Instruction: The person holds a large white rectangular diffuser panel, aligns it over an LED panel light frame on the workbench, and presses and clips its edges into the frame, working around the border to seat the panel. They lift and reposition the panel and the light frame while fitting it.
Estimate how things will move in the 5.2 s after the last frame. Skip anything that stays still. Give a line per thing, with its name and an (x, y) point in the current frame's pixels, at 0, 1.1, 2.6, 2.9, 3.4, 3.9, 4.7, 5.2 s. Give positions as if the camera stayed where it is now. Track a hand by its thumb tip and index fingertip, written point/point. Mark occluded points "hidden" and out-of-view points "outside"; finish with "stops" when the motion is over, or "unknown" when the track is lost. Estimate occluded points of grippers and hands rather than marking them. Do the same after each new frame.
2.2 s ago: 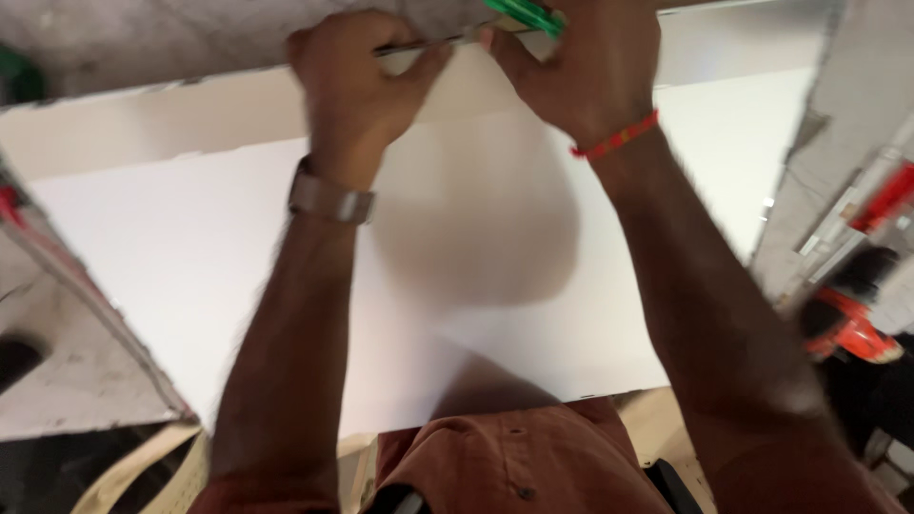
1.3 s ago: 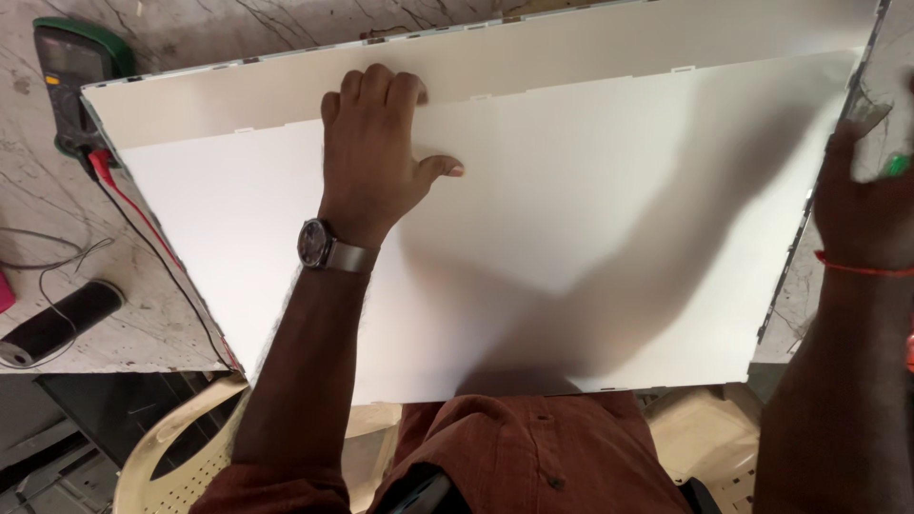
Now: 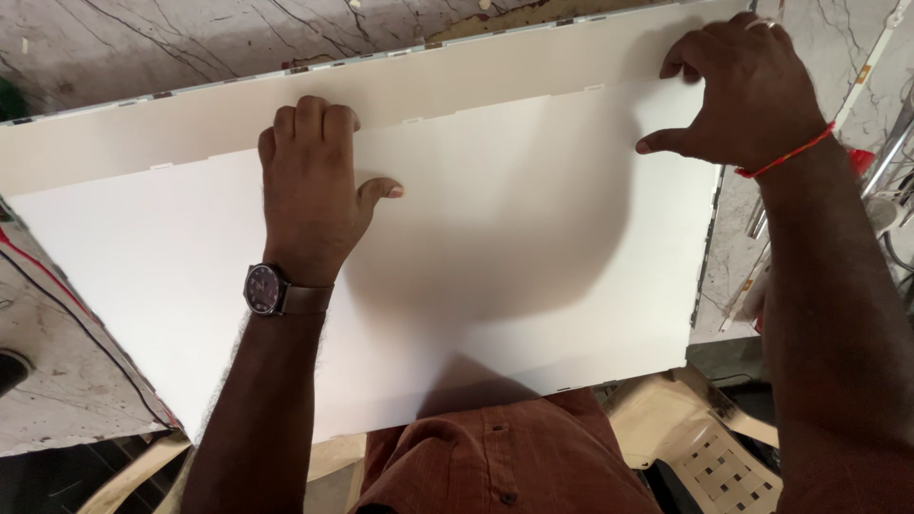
white diffuser sheet: (407, 264) (425, 271) (461, 306) (450, 299) (428, 256) (412, 222) (409, 219) (416, 223)
left hand: (403, 189)/(355, 128) (408, 190)/(358, 129) (166, 317)/outside (121, 331)/(65, 320) (122, 287)/(107, 283) (77, 265)/(61, 266) (95, 255)/(49, 257) (110, 260)/(29, 252)
right hand: (648, 146)/(681, 78) (695, 142)/(737, 75) (699, 259)/(707, 243) (691, 241)/(699, 230) (691, 196)/(699, 194) (698, 190)/(707, 182) (687, 173)/(702, 168) (685, 190)/(744, 135)

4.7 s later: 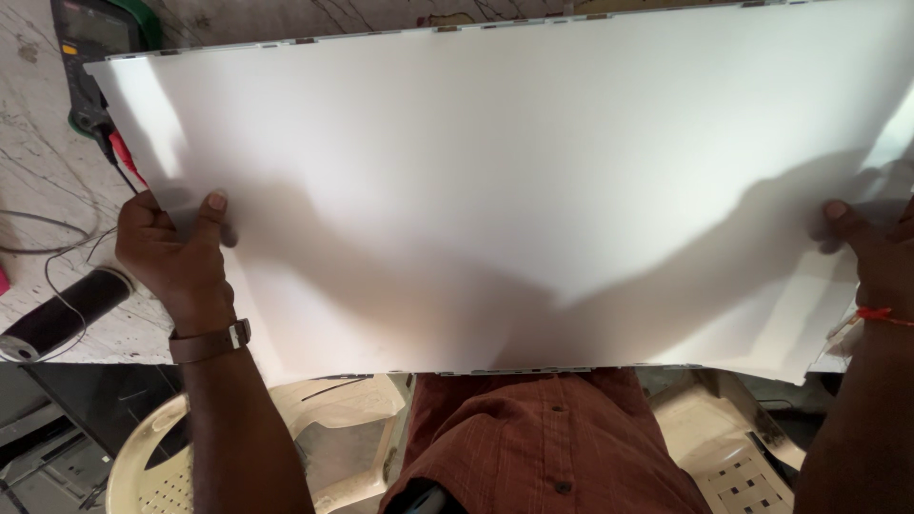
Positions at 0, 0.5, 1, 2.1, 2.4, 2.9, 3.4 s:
white diffuser sheet: (514, 200) (525, 205) (522, 209) (546, 220) (565, 218) (607, 233) (632, 240)
left hand: (220, 193)/(182, 190) (226, 199)/(163, 182) (222, 203)/(160, 188) (538, 124)/(524, 42) (546, 123)/(533, 38) (559, 129)/(545, 38) (597, 141)/(584, 44)
right hand: (823, 192)/(841, 188) (821, 211)/outside (828, 215)/outside (741, 98)/(817, 24) (839, 76)/outside (852, 189)/outside (813, 289)/(870, 250)

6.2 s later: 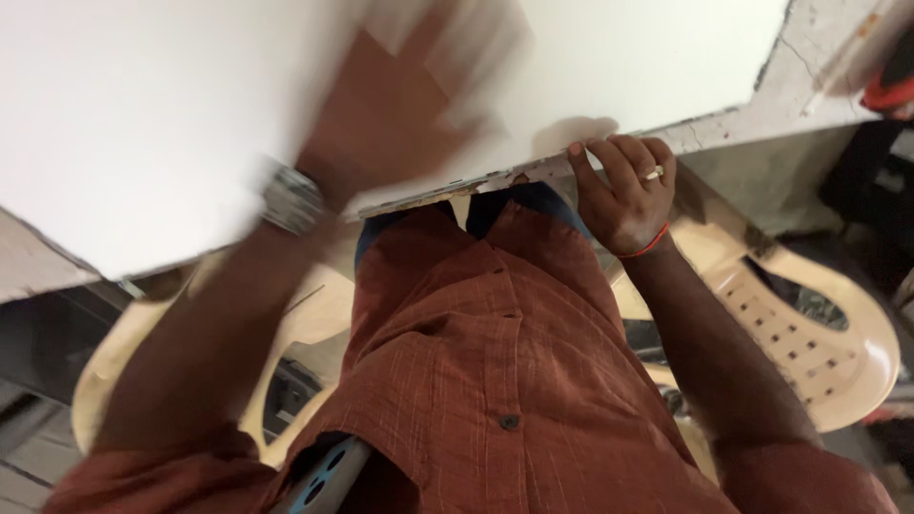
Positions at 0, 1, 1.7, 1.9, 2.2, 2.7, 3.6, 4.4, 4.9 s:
white diffuser sheet: (314, 64) (409, 132) (436, 120) (439, 91) (429, 74) (345, 71) (193, 39) outside outside
left hand: (472, 68)/(511, 9) (543, 155)/(555, 127) (571, 135)/(572, 132) (570, 125)/(576, 125) (446, 159)/(460, 159) (268, 204)/(289, 199) (113, 235)/(113, 228) (113, 250)/(109, 235) (113, 253)/(109, 242)
right hand: (579, 150)/(570, 142) (588, 138)/(582, 136) (592, 131)/(586, 137) (592, 127)/(594, 140) (602, 114)/(604, 134) (594, 119)/(602, 138) (527, 142)/(520, 147) outside outside

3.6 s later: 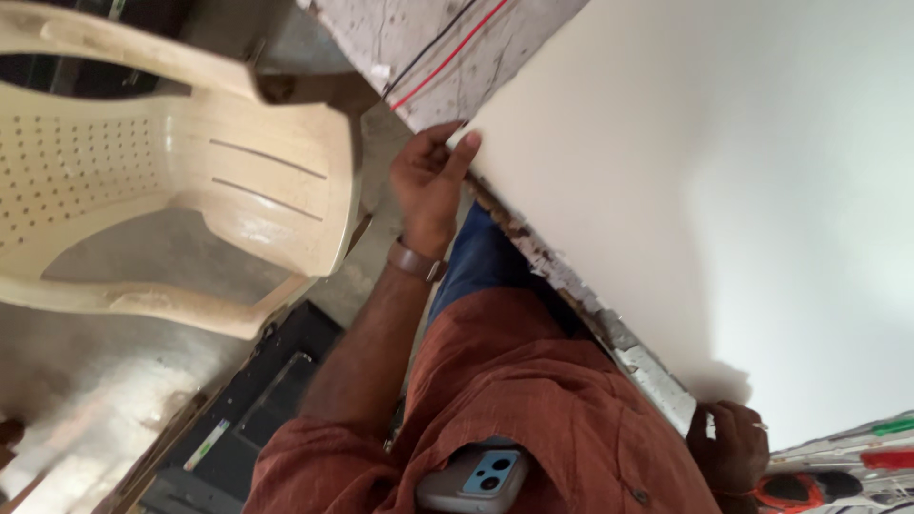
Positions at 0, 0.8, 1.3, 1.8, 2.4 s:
white diffuser sheet: (714, 207) (795, 134) (799, 143) (790, 162) (777, 208)
left hand: (472, 140)/(463, 127) (456, 145)/(446, 121) (447, 142)/(435, 121) (445, 130)/(438, 112) (440, 133)/(434, 117)
right hand: (703, 401)/(704, 402) outside outside outside outside

